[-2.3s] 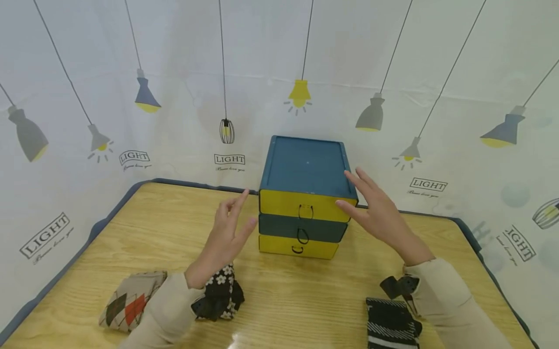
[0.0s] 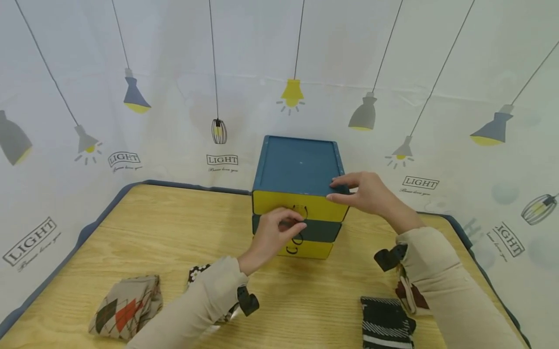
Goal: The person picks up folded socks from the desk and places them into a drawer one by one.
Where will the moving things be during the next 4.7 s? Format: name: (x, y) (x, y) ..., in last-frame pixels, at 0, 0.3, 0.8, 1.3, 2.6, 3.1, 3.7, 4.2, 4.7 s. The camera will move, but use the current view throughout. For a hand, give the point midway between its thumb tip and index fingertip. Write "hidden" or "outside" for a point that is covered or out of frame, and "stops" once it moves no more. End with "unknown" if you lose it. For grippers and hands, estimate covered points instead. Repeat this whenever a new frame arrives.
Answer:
yellow drawer with cord handle: (300, 206) (301, 206) (300, 207) (300, 212) (302, 243) stops
left hand: (305, 221) (304, 221) (303, 223) (303, 235) (303, 292) (301, 295) (270, 294) (208, 261) (174, 248)

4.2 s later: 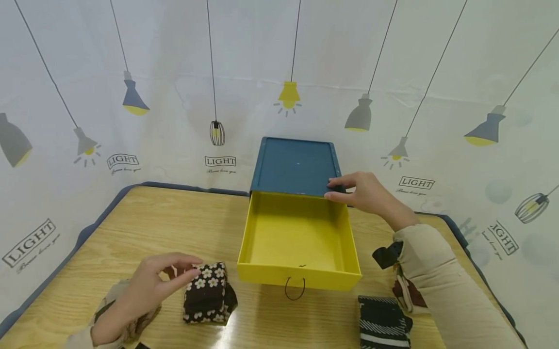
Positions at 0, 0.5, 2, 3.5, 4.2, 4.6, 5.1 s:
beige argyle folded socks: (124, 308) (124, 308) (126, 308) (150, 244) (231, 212) (264, 198) (288, 228)
left hand: (206, 260) (173, 249) (152, 278) (165, 220) (246, 194) (282, 181) (309, 209)

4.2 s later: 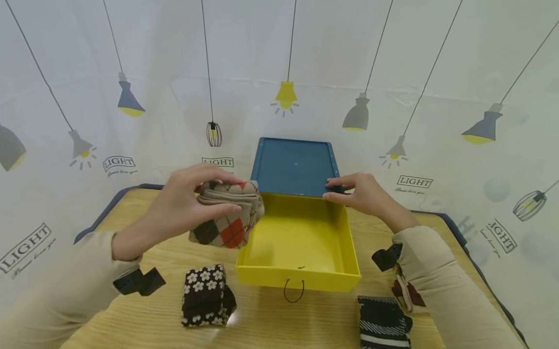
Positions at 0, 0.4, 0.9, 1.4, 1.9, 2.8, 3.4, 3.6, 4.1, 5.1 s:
beige argyle folded socks: (227, 214) (261, 200) (287, 229) (308, 236) (319, 241) stops
left hand: (243, 196) (279, 182) (307, 210) (322, 215) (325, 216) (321, 214) (274, 195) (233, 201) (217, 257) (213, 267)

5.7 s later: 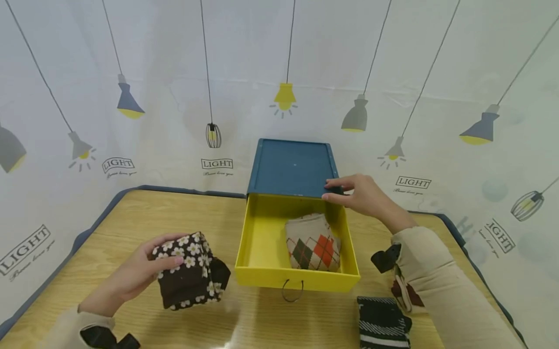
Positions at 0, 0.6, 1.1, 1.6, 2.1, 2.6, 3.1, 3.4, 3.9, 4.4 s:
dark floral folded socks: (190, 270) (236, 220) (266, 224) (277, 236) stops
left hand: (191, 242) (233, 189) (271, 195) (284, 212) (282, 214) (288, 210) (291, 221) (294, 261) (295, 301) (293, 302)

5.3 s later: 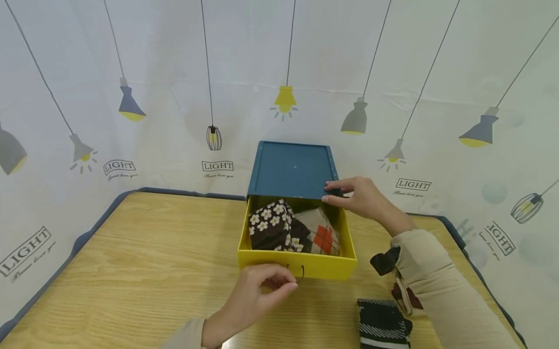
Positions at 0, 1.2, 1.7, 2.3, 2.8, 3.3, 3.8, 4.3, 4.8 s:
yellow drawer with cord handle: (297, 241) (295, 213) stops
left hand: (296, 279) (297, 225) (296, 221) (293, 212) (272, 192) (267, 193) stops
right hand: (322, 194) (322, 194) (322, 194) (322, 194) (323, 194) (326, 197) (306, 232) (293, 239) (295, 250)

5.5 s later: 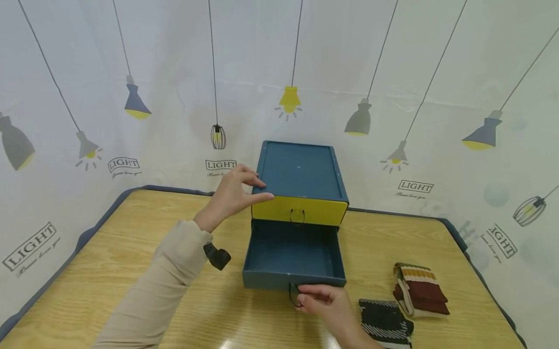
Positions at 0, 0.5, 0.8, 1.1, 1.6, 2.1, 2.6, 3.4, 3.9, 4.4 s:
black and white striped folded socks: (386, 323) (386, 323) (386, 323) (386, 323) (386, 323) (389, 327) (390, 329) (389, 317) (378, 272) (315, 255)
right hand: (298, 285) (298, 296) (311, 306) (352, 297) (365, 294) (366, 299) (368, 304) (378, 287) (376, 235) (315, 225)

